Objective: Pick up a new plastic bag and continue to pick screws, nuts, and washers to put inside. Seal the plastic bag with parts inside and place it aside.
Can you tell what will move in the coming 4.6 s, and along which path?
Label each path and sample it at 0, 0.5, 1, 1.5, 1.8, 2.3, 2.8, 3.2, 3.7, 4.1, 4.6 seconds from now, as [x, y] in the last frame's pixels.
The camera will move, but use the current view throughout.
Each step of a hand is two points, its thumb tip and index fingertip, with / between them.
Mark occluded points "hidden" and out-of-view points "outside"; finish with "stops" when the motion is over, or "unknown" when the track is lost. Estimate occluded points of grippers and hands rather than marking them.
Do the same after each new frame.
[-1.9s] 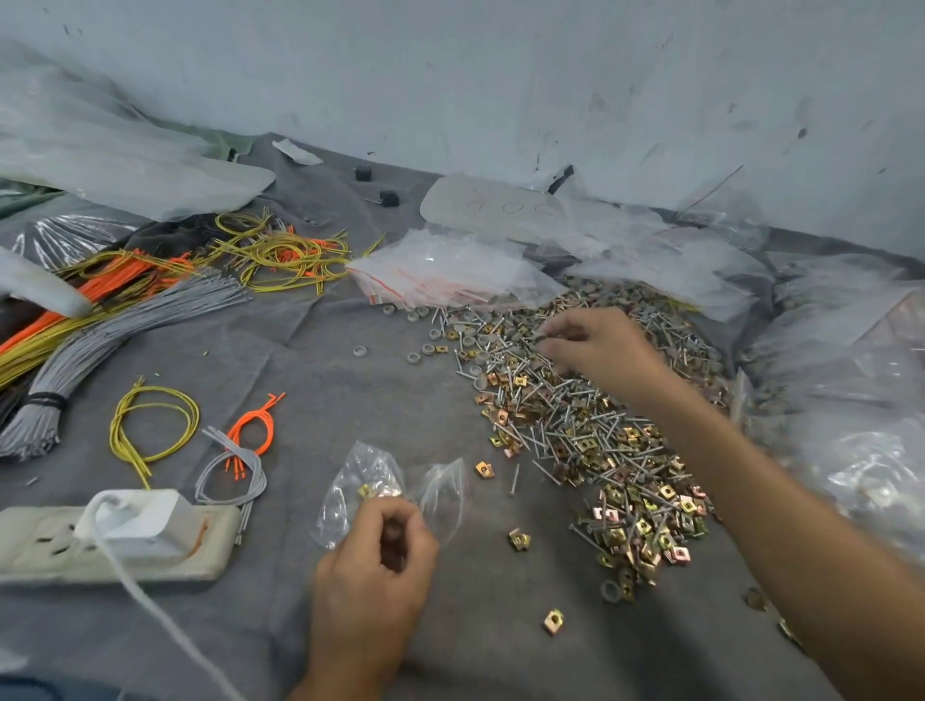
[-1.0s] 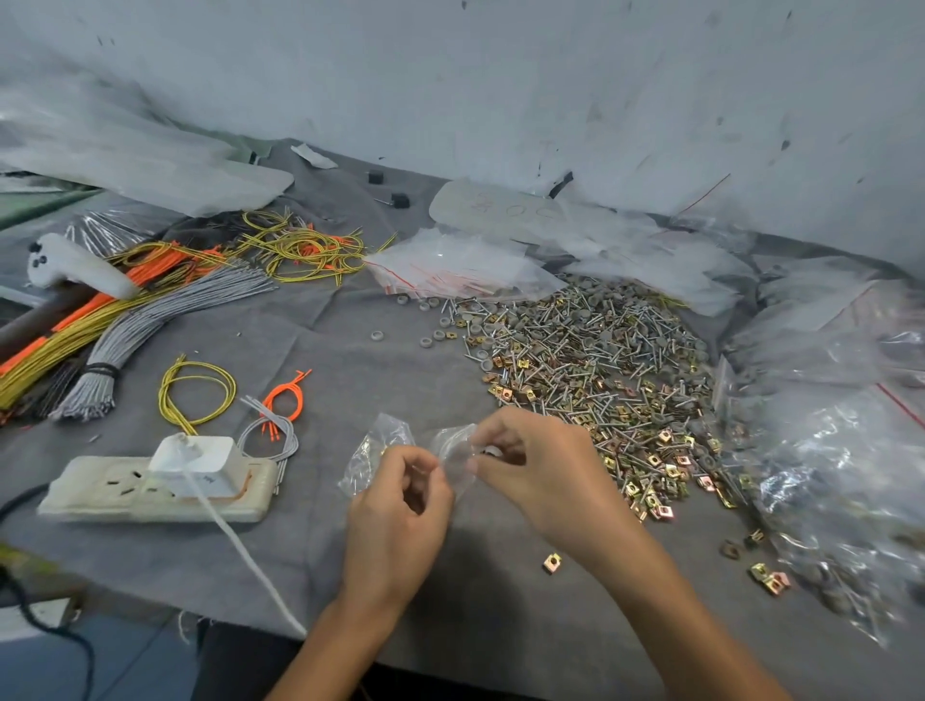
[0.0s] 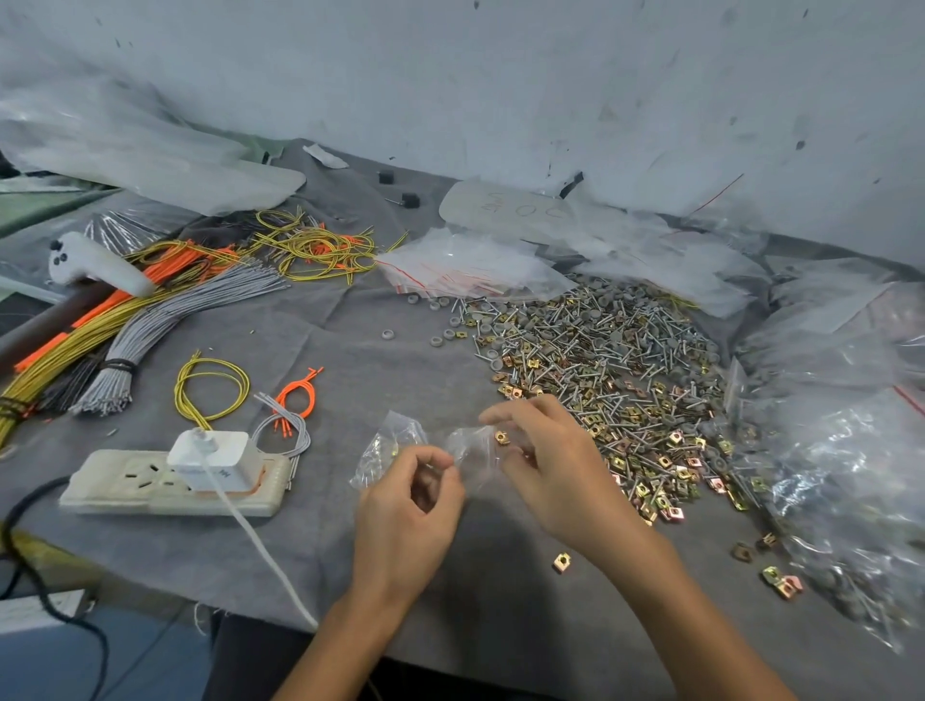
clear zip bag of hardware: [415, 452] [426, 477] [464, 475] [483, 484] [487, 494] [513, 535] [542, 556] [547, 552] [553, 554] [603, 577] [656, 581]
left hand: [453, 473]/[449, 468] [443, 544]/[444, 526] [438, 487]/[440, 480] [478, 426]/[477, 429] [511, 449]/[517, 433] [538, 455]/[538, 457] [569, 480]/[583, 470] [564, 486]/[577, 485] [527, 478]/[538, 478] [593, 504]/[574, 484] [728, 544]/[713, 517]
right hand: [506, 447]/[480, 421] [498, 487]/[480, 469] [524, 438]/[506, 426] [509, 473]/[510, 418] [525, 440]/[526, 452] [542, 468]/[554, 474] [580, 487]/[583, 489] [623, 495]/[633, 502] [687, 516]/[704, 523] [736, 572]/[737, 553] [695, 573]/[673, 556]

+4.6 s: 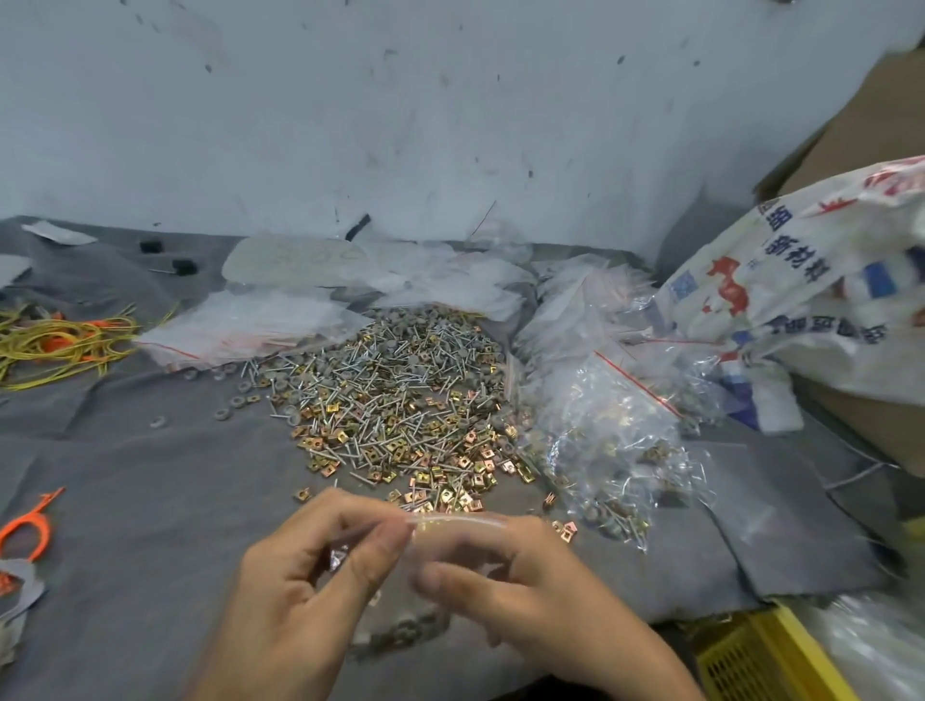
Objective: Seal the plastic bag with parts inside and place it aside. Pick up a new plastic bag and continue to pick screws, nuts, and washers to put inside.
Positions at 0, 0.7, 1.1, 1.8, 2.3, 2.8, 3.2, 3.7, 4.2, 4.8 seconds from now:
clear zip bag of hardware: [412, 585] [568, 325] [561, 306] stops
small clear zip bag: hidden hidden hidden hidden hidden hidden [322, 548] [272, 585] [248, 601] [229, 552]
left hand: [400, 538]/[412, 514] [301, 607]/[309, 585] [302, 601]/[307, 590] unknown
right hand: [421, 567]/[409, 559] [558, 336]/[552, 332] [572, 343]/[576, 343] unknown

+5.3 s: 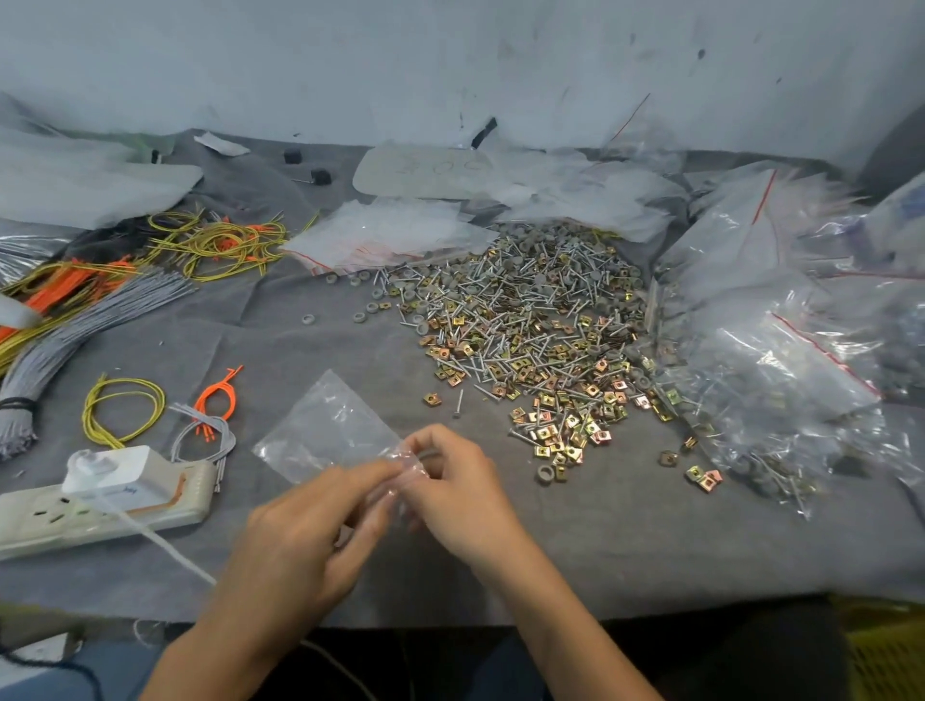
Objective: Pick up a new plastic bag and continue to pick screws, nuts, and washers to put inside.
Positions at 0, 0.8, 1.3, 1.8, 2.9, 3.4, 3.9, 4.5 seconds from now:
small clear zip bag: [335, 437] [362, 435] stops
left hand: [388, 500]/[402, 460] [377, 475]/[393, 451] [393, 459]/[408, 438] [395, 453]/[409, 431] [391, 461]/[406, 428] [390, 463]/[405, 427] [390, 464]/[405, 429] [391, 460]/[404, 420]
right hand: [394, 478]/[394, 462] [401, 467]/[406, 460] [536, 419]/[548, 423] [529, 435]/[533, 431] [418, 461]/[421, 453] [534, 422]/[536, 427] [546, 436]/[549, 442] [446, 458]/[450, 446]

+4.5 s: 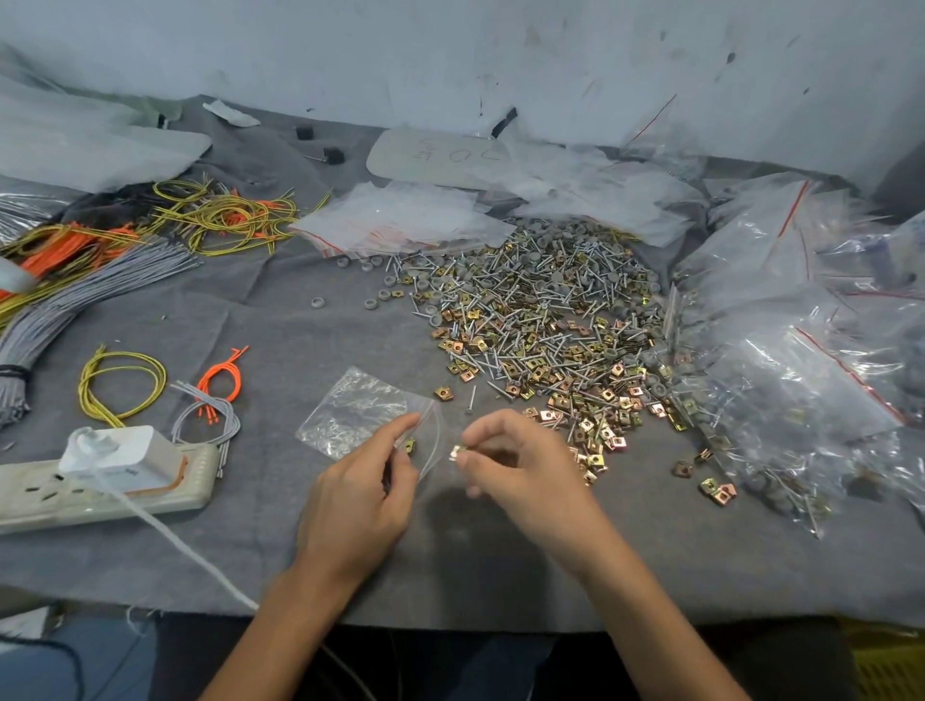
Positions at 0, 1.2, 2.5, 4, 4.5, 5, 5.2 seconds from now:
brass square clip nut: hidden hidden hidden [567, 465] [543, 452] [514, 438] [444, 440]
left hand: [402, 455]/[418, 414] [406, 458]/[416, 410] [412, 470]/[415, 415] stops
right hand: [460, 457]/[466, 445] [540, 445]/[550, 444] [563, 452]/[571, 452] [570, 468]/[550, 469] [557, 445]/[555, 441] [517, 446]/[508, 441] [447, 445]/[449, 447]

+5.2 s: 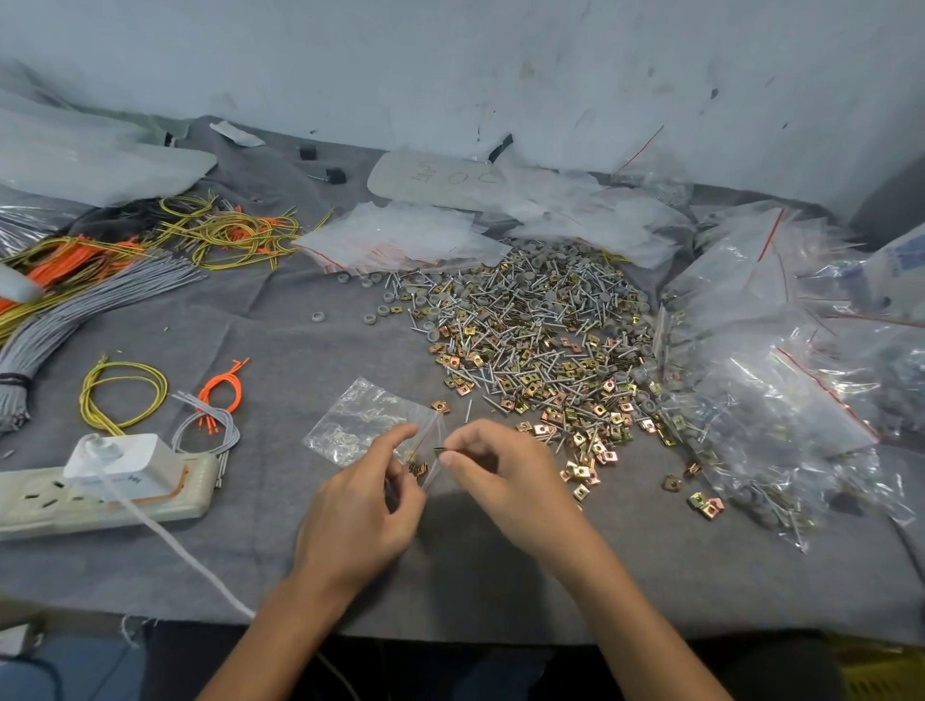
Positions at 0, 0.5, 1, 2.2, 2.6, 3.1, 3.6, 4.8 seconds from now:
small clear zip bag: [373, 431] [374, 433] [373, 432] [363, 424] [350, 432] stops
brass square clip nut: hidden hidden [591, 494] [401, 451] hidden hidden hidden hidden
left hand: [411, 483]/[417, 427] [412, 483]/[414, 427] [410, 483]/[414, 427] [389, 456]/[394, 426] [390, 451]/[399, 433] [393, 453]/[397, 439] [386, 449]/[390, 423] [385, 451]/[391, 418]
right hand: [444, 456]/[446, 458] [559, 470]/[554, 472] [573, 502]/[568, 503] [425, 469]/[408, 456] [476, 416]/[462, 409] [501, 392]/[502, 399] [393, 441]/[395, 434] [398, 418]/[423, 439]

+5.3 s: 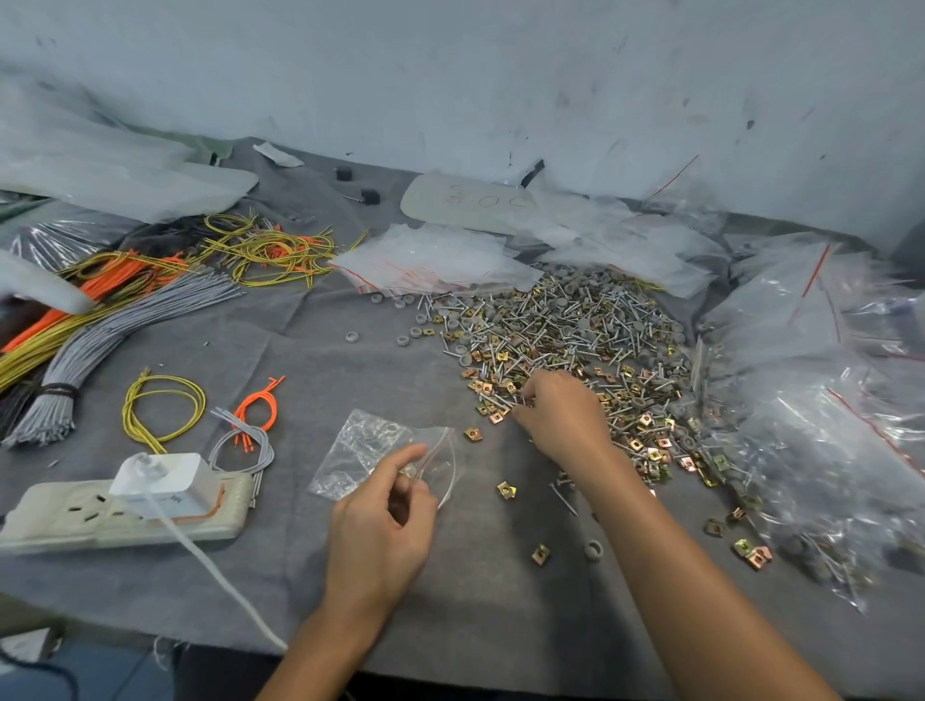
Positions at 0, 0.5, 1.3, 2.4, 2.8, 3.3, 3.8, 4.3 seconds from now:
silver screw: hidden hidden [546, 416] [437, 476] hidden hidden hidden hidden
silver screw: hidden hidden hidden hidden [527, 451] [468, 473] [442, 487] [442, 487]
right hand: [514, 405]/[527, 400] [537, 420]/[550, 426] [555, 417]/[563, 428] [439, 472]/[429, 458] [535, 453]/[538, 458] [482, 483]/[487, 487] [487, 446]/[475, 437] [531, 445]/[523, 440]

